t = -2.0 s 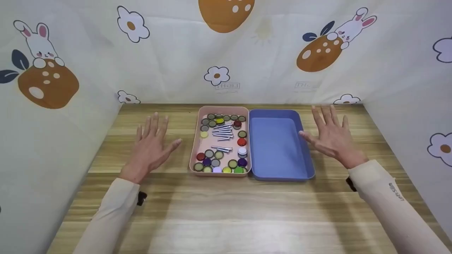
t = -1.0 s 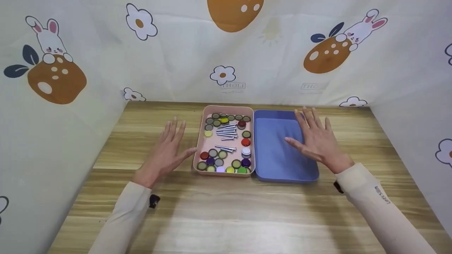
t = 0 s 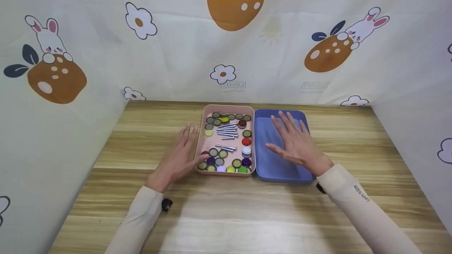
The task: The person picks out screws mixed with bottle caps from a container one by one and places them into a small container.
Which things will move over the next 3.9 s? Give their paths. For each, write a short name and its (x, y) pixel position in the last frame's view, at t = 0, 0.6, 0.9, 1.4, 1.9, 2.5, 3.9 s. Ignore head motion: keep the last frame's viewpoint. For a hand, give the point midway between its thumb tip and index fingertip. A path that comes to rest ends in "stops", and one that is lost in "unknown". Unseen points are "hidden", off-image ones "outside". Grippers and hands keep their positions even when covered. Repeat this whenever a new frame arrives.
left hand: (199, 143) (202, 146) (203, 147) (205, 149) (207, 151) stops
right hand: (267, 133) (255, 136) (250, 138) (243, 140) (240, 141) (235, 142) (233, 150)

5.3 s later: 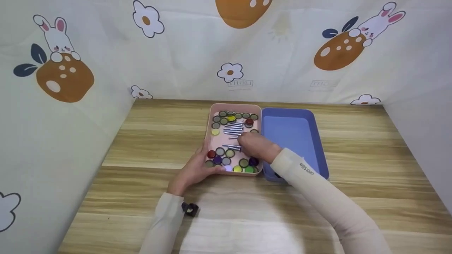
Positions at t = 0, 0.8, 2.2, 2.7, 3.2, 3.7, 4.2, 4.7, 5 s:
long silver screw: (232, 146) (236, 144) (238, 141) (240, 138) (245, 135) (257, 130) (265, 126) (271, 124) (275, 122)
right hand: (239, 148) (242, 147) (245, 143) (247, 137) (252, 135) (265, 131) (273, 128) (278, 126) (282, 125)

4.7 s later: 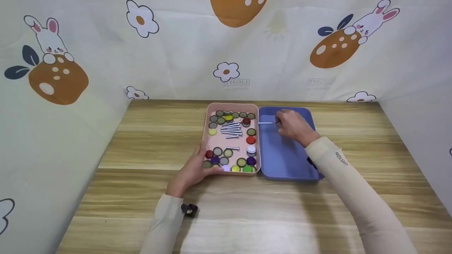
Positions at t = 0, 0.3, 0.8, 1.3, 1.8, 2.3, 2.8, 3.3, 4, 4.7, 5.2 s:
long silver screw: (268, 123) (272, 121) (275, 120) (278, 119) (279, 120) (278, 119) stops
right hand: (275, 125) (279, 124) (282, 122) (285, 122) (286, 124) (284, 122) (283, 122) (284, 122) (286, 121) (286, 120) (283, 118)

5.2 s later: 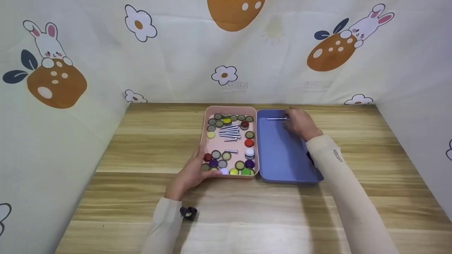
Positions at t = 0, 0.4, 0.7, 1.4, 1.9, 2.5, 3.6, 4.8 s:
right hand: (282, 121) (279, 124) (274, 125) (268, 130) (263, 133) (255, 137) (241, 145) (224, 152)

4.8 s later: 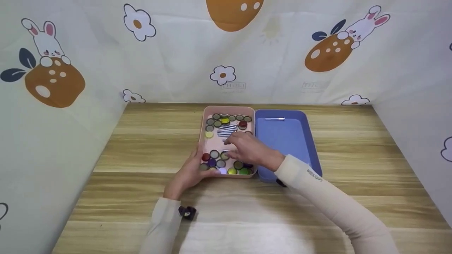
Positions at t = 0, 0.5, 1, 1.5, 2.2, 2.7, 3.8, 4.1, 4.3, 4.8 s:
right hand: (222, 151) (220, 154) (224, 154) (228, 153) (231, 152) (235, 153) (234, 153) (233, 153) (232, 151) (229, 148)

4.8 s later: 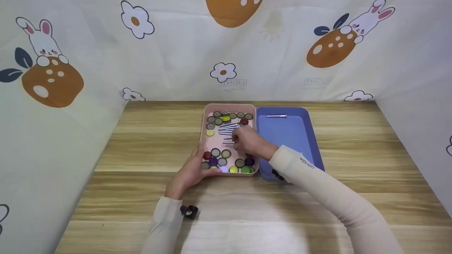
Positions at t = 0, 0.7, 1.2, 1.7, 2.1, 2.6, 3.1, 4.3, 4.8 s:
shorter silver screw: (230, 143) (232, 138) (237, 135) (246, 131) (249, 129) (255, 124) (262, 122) (270, 121) (273, 121)
right hand: (231, 147) (234, 144) (240, 139) (247, 135) (251, 134) (256, 128) (264, 125) (272, 123) (275, 124)

